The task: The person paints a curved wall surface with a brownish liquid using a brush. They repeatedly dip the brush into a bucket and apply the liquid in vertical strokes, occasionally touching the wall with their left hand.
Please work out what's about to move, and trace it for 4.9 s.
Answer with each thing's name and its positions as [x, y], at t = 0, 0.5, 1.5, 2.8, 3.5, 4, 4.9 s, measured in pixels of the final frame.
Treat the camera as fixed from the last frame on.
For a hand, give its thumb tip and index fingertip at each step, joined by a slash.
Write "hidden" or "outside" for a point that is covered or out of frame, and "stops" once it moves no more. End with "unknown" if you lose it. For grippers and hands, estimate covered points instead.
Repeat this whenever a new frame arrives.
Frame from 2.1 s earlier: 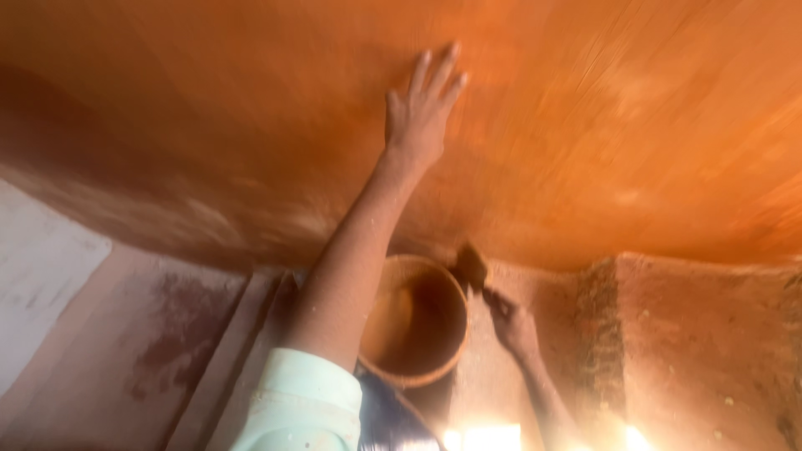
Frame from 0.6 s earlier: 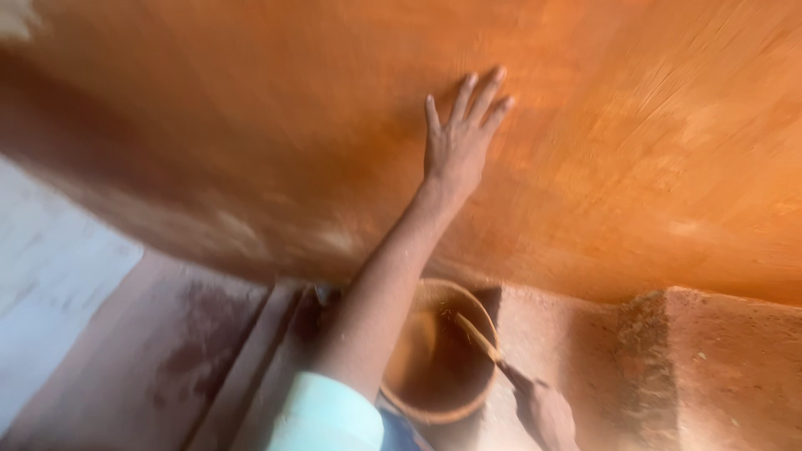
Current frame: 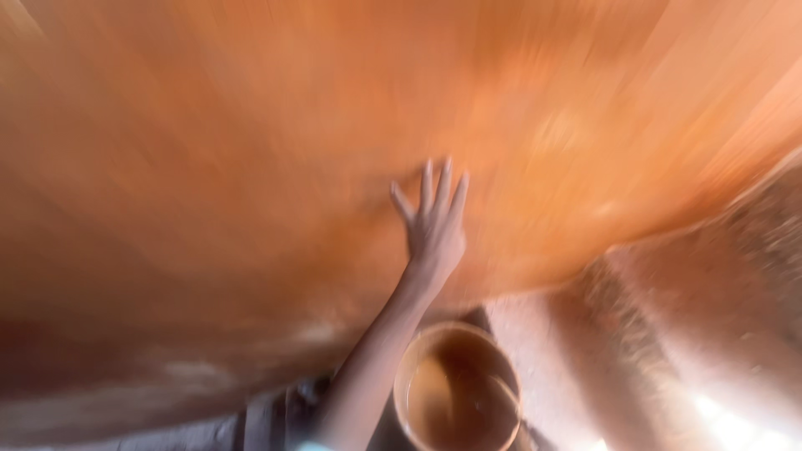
wide paintbrush with purple handle: [512, 325] [546, 246] [699, 124] [652, 137] outside [396, 209] [585, 105]
left hand: [447, 221]/[462, 176] [325, 184]/[344, 109] [298, 141]/[344, 80] [307, 148]/[346, 88] stops
right hand: [537, 413]/[529, 386] [578, 341]/[586, 282] [728, 224]/[749, 183] [626, 230]/[662, 198] [778, 178]/[786, 164] [442, 287]/[457, 247] [582, 198]/[617, 166]

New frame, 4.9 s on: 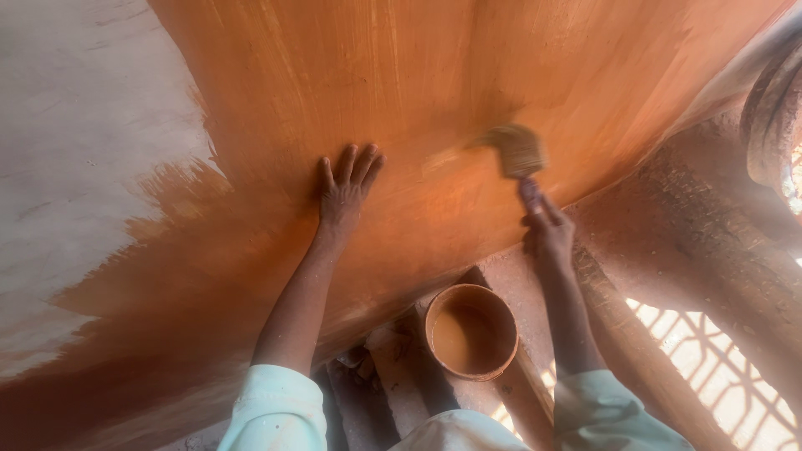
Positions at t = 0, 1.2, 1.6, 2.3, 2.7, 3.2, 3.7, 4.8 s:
wide paintbrush with purple handle: [523, 165] [445, 199] [524, 173] [433, 231] [558, 187] [406, 253] [509, 175] [439, 201]
left hand: [354, 192]/[383, 158] [349, 194]/[377, 159] [349, 195]/[380, 159] [365, 192]/[395, 153] [360, 191]/[391, 155] [347, 194]/[377, 152] [342, 204]/[351, 160] [307, 204]/[329, 157]
right hand: [528, 213]/[540, 192] [466, 248]/[469, 220] [519, 229]/[534, 204] [468, 274]/[462, 245] [543, 226]/[557, 206] [441, 292]/[436, 265] [504, 223]/[517, 204] [452, 243]/[448, 227]

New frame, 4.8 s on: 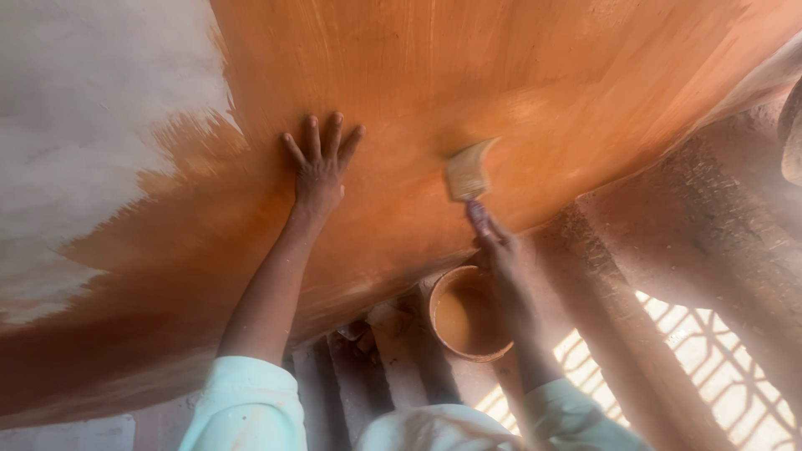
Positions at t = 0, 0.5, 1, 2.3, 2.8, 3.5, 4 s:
wide paintbrush with purple handle: [469, 185] [520, 166] [415, 228] [550, 180] [562, 264] [521, 276] [496, 298]
left hand: [329, 178]/[357, 130] [320, 171]/[359, 132] [326, 174]/[364, 134] [329, 182]/[364, 140] [356, 192]/[372, 146] [472, 362]/[440, 336] [469, 352]/[434, 330]
right hand: [479, 230]/[474, 214] [529, 208]/[535, 191] [445, 276]/[441, 254] [555, 248]/[569, 218] [570, 317]/[578, 302] [531, 300]/[524, 281] [507, 326]/[500, 303]

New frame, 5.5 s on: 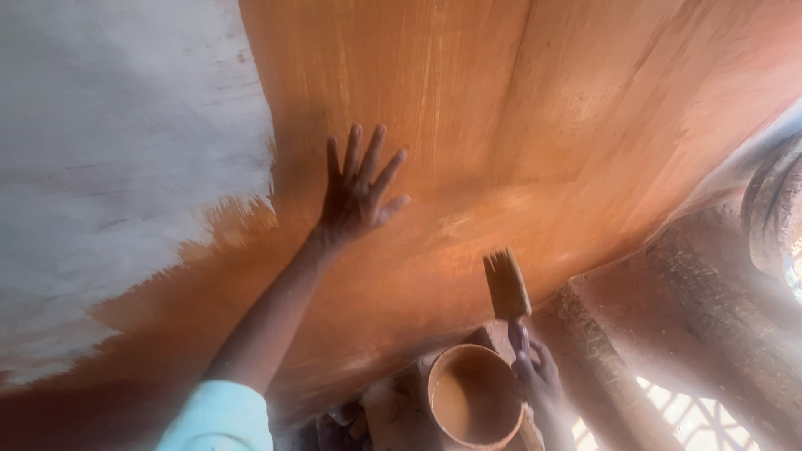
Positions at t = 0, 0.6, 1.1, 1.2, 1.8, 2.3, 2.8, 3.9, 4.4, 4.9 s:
wide paintbrush with purple handle: [511, 304] [534, 133] [478, 304] [478, 284] [492, 206] [483, 256] [495, 171] [475, 183] [463, 286] [538, 84]
left hand: [410, 204]/[403, 150] [396, 187]/[400, 149] [399, 184]/[403, 145] [399, 185]/[404, 146] [399, 186]/[403, 146] [400, 191]/[404, 151] [403, 186]/[406, 148] stops
right hand: [520, 357]/[524, 342] [540, 198]/[538, 180] [487, 331]/[485, 327] [492, 316]/[493, 309] [505, 240]/[504, 223] [505, 292]/[503, 288] [512, 204]/[510, 195] [498, 215]/[492, 203] [476, 309]/[472, 301] [542, 167]/[543, 129]

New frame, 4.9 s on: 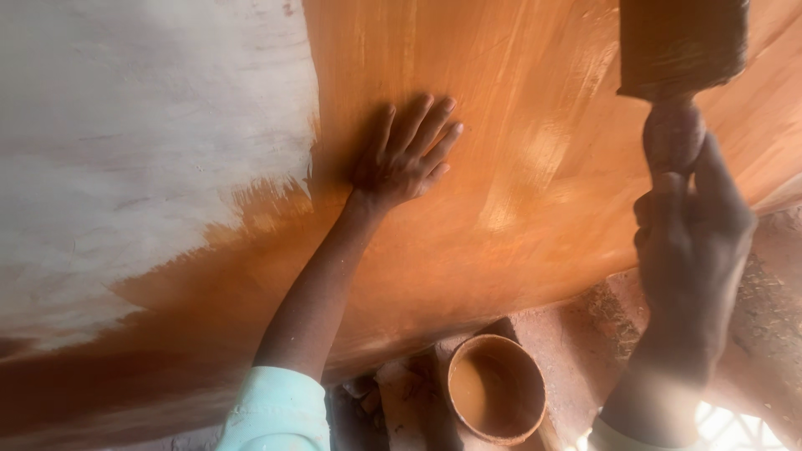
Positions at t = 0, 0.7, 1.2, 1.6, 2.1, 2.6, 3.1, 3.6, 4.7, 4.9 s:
wide paintbrush with purple handle: [679, 63] [483, 291] [639, 60] [479, 254] [492, 243] [540, 122] [473, 311] [607, 81] [521, 179] [604, 28]
right hand: [664, 176]/[668, 124] [500, 319]/[494, 314] [630, 148]/[637, 109] [491, 284]/[485, 270] [516, 280]/[504, 266] [560, 198]/[555, 168] [482, 331]/[484, 332] [624, 144]/[609, 123] [548, 228]/[540, 205] [609, 97]/[597, 66]

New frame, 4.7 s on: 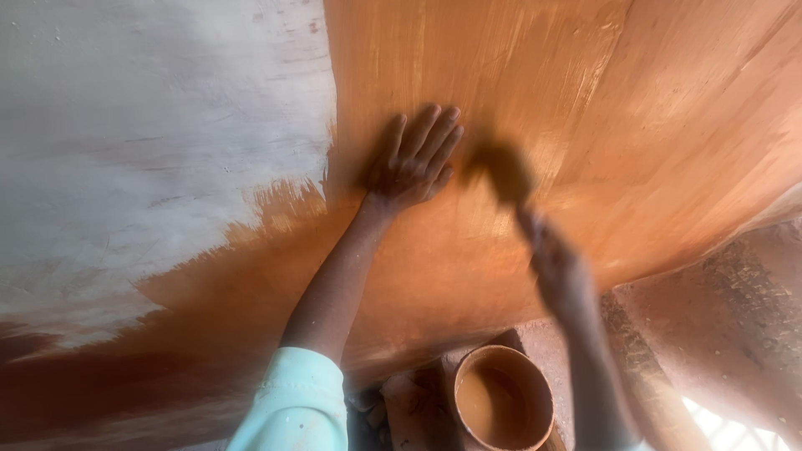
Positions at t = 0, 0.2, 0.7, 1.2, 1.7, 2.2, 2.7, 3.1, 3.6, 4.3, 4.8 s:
wide paintbrush with purple handle: [515, 189] [577, 53] [480, 243] [502, 265] [590, 162] [512, 310] [731, 88] [535, 282] [613, 194] [533, 316] [653, 175]
right hand: [541, 234]/[534, 214] [584, 112]/[575, 86] [492, 277]/[488, 269] [528, 284]/[516, 286] [598, 208]/[594, 206] [520, 326]/[517, 325] [721, 146]/[726, 120] [549, 309]/[552, 304] [626, 249]/[618, 230] [542, 332]/[548, 332] [654, 241]/[647, 221]

